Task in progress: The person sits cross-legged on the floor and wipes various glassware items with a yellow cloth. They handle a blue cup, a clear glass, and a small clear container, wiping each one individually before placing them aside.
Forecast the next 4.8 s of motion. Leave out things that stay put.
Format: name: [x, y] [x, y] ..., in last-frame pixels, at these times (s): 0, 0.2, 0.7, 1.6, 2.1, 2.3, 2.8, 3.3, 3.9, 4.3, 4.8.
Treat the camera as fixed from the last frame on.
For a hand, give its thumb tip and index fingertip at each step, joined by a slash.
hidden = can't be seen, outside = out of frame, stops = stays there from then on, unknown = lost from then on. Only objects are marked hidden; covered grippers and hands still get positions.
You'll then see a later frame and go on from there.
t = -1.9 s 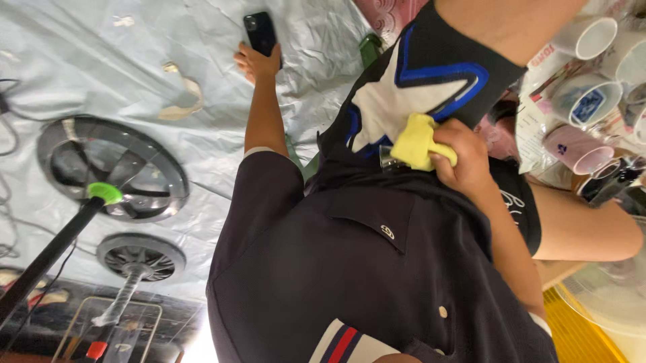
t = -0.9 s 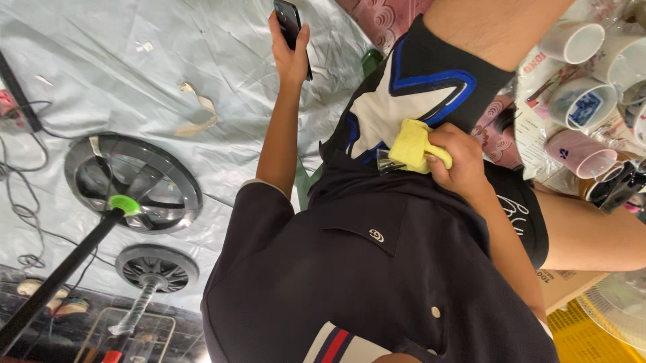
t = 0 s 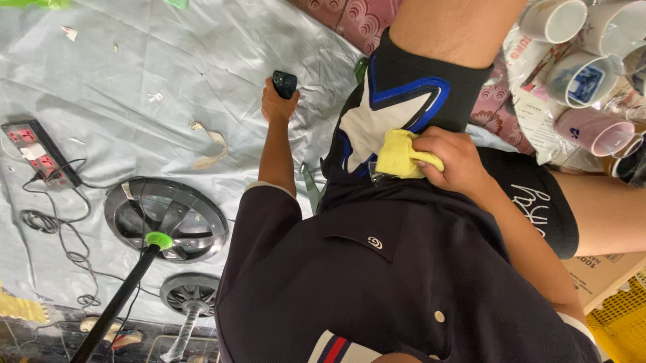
black smartphone: [285, 86] [285, 85] [288, 79] [288, 76] [288, 85] [287, 85] [364, 124] hidden hidden hidden hidden
yellow cloth: [403, 154] [406, 156] [404, 156] [405, 156] [403, 160] [407, 158] [497, 144] [519, 146] [504, 146] [520, 143] [523, 134]
slender clear glass: [380, 171] [382, 173] [380, 174] [380, 173] [383, 180] [385, 176] [475, 156] [496, 129] [465, 131] [482, 124] [490, 108]
left hand: [299, 92]/[272, 76] [299, 93]/[273, 76] [302, 87]/[274, 67] [301, 62]/[288, 53] [292, 104]/[270, 73] [306, 70]/[284, 42] [492, 142]/[495, 132] [483, 122]/[470, 122] [463, 108]/[451, 115] [466, 126]/[485, 106] [477, 105]/[483, 93]
right hand: [412, 160]/[416, 145] [416, 161]/[419, 147] [413, 161]/[419, 148] [413, 161]/[417, 147] [414, 165]/[417, 152] [420, 162]/[421, 150] [509, 166]/[509, 154] [521, 155]/[535, 154] [499, 154]/[530, 157] [517, 155]/[539, 157] [521, 146]/[535, 141]

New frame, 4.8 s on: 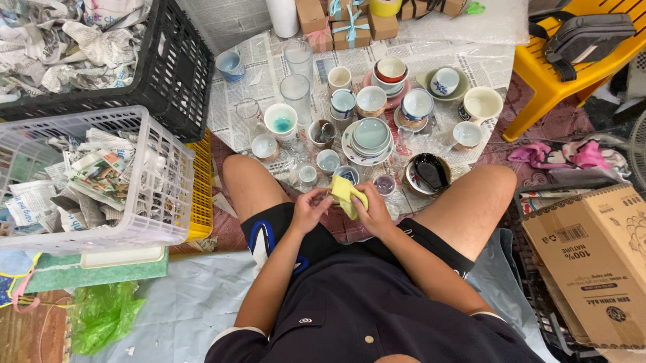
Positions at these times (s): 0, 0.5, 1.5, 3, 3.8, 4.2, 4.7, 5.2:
yellow cloth: [346, 194] [346, 199] [342, 209] [353, 197] [350, 200] [352, 196] [349, 213] [352, 210]
slender clear glass: [329, 197] [330, 203] [328, 213] [338, 207] [333, 206] [337, 205] [333, 216] [335, 214]
left hand: [330, 200]/[332, 193] [331, 202]/[334, 199] [338, 224]/[333, 202] [337, 216]/[335, 195] [335, 212]/[334, 195] [339, 215]/[335, 196] [327, 211]/[327, 218] [332, 216]/[335, 210]
right hand: [354, 198]/[356, 191] [356, 203]/[356, 194] [345, 223]/[342, 202] [365, 198]/[363, 194] [359, 205]/[362, 197] [364, 201]/[364, 196] [360, 212]/[360, 205] [362, 211]/[361, 203]

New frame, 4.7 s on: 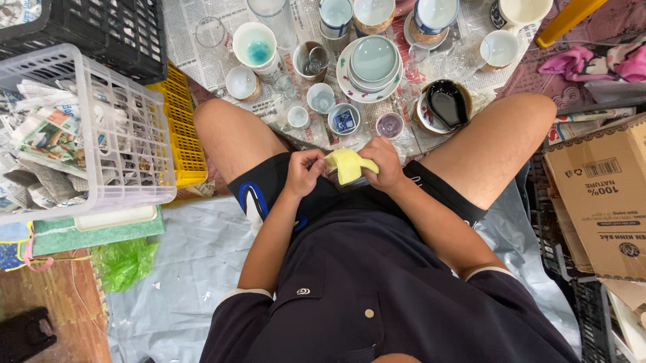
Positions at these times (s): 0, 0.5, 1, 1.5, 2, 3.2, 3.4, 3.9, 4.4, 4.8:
yellow cloth: [348, 164] [351, 160] [355, 148] [335, 163] [343, 178] [330, 151] [332, 147] [353, 152] [353, 147] [337, 142]
slender clear glass: [330, 166] [332, 164] [333, 158] [322, 168] [325, 174] [309, 147] [314, 149] [335, 158] [333, 151] [320, 146]
left hand: [323, 160]/[325, 167] [330, 165]/[333, 157] [334, 169]/[331, 148] [331, 168]/[327, 157] [342, 177]/[332, 165] [293, 139]/[305, 129] [299, 140]/[319, 138] [332, 162]/[335, 154] [333, 160]/[331, 142] [319, 151]/[319, 134]
right hand: [360, 162]/[360, 155] [362, 160]/[362, 153] [370, 149]/[366, 143] [345, 167]/[340, 156] [341, 184]/[336, 169] [353, 161]/[339, 137] [354, 167]/[343, 130] [361, 155]/[358, 141] [358, 153]/[356, 135] [362, 168]/[351, 131]

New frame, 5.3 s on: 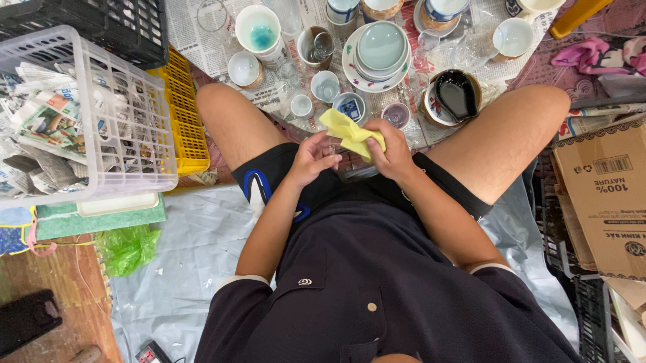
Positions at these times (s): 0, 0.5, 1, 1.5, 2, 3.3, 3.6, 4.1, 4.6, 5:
yellow cloth: [352, 134] [358, 129] [343, 139] [340, 146] [336, 143] [360, 134] [362, 132] [365, 126] [338, 149] [331, 151]
slender clear glass: [334, 147] [340, 142] [330, 147] [327, 149] [329, 153] [347, 150] [348, 150] [349, 148] [321, 152] [318, 154]
left hand: [336, 157]/[337, 133] [339, 155]/[334, 130] [324, 139]/[332, 137] [339, 154]/[338, 138] [335, 154]/[336, 145] [339, 154]/[342, 164] [347, 161]/[347, 157] [350, 165]/[344, 140] [334, 152]/[329, 143] [337, 151]/[333, 143]
right hand: [369, 138]/[366, 127] [376, 132]/[374, 127] [354, 149]/[353, 128] [346, 164]/[341, 135] [348, 161]/[342, 137] [373, 140]/[370, 134] [376, 140]/[372, 131] [379, 134]/[376, 130] [349, 166]/[339, 138] [347, 161]/[335, 140]

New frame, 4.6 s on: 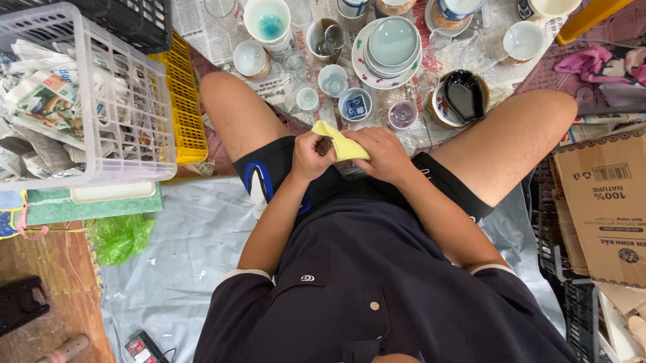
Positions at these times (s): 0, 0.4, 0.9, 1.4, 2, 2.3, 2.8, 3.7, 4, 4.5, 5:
yellow cloth: [342, 143] [336, 145] [345, 137] [362, 125] [367, 131] [374, 119] [363, 138] [368, 132] [349, 143] [338, 147] [361, 139]
slender clear glass: [325, 146] [322, 148] [330, 145] [342, 139] [347, 144] [353, 140] [347, 146] [349, 142] [329, 148] [338, 152] [347, 156]
left hand: [338, 146]/[333, 137] [340, 145]/[336, 137] [338, 147]/[336, 135] [341, 148]/[344, 133] [347, 150]/[344, 145] [350, 155]/[349, 128] [342, 145]/[351, 147] [343, 148]/[347, 137] [338, 147]/[339, 140] [327, 148]/[331, 136] [340, 147]/[345, 145]
right hand: [353, 161]/[344, 132] [351, 156]/[341, 135] [354, 153]/[351, 129] [372, 136]/[370, 128] [380, 139]/[374, 132] [384, 131]/[379, 126] [370, 144]/[372, 134] [379, 139]/[375, 128] [363, 156]/[355, 133] [353, 153]/[348, 133] [371, 143]/[368, 125]

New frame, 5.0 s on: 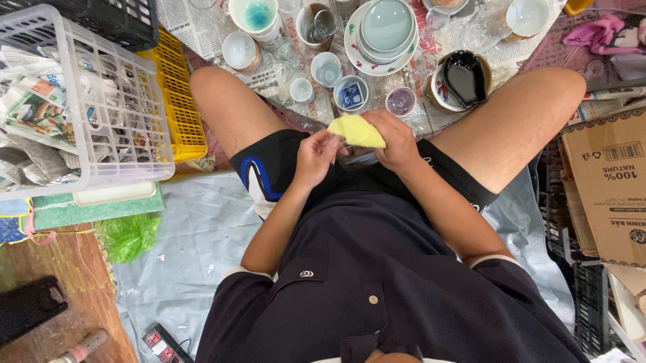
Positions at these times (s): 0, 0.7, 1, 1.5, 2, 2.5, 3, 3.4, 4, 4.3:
yellow cloth: [357, 131] [343, 148] [344, 152] [351, 152] [369, 113] [353, 90] [309, 92] [305, 103] [303, 108] [300, 108]
slender clear glass: [344, 149] [330, 158] [336, 163] [326, 166] [321, 149] [265, 97] outside outside outside outside
left hand: [338, 140]/[343, 138] [347, 156]/[339, 137] [350, 166]/[345, 146] [332, 176]/[334, 153] [316, 166]/[308, 138] [258, 122]/[249, 90] outside outside outside outside
right hand: [368, 135]/[364, 117] [345, 162]/[339, 127] [347, 173]/[338, 148] [353, 147]/[338, 147] [380, 94]/[359, 114] [359, 76]/[341, 98] [314, 80]/[306, 82] [309, 95]/[301, 97] [308, 100]/[299, 104] [304, 100]/[294, 102]

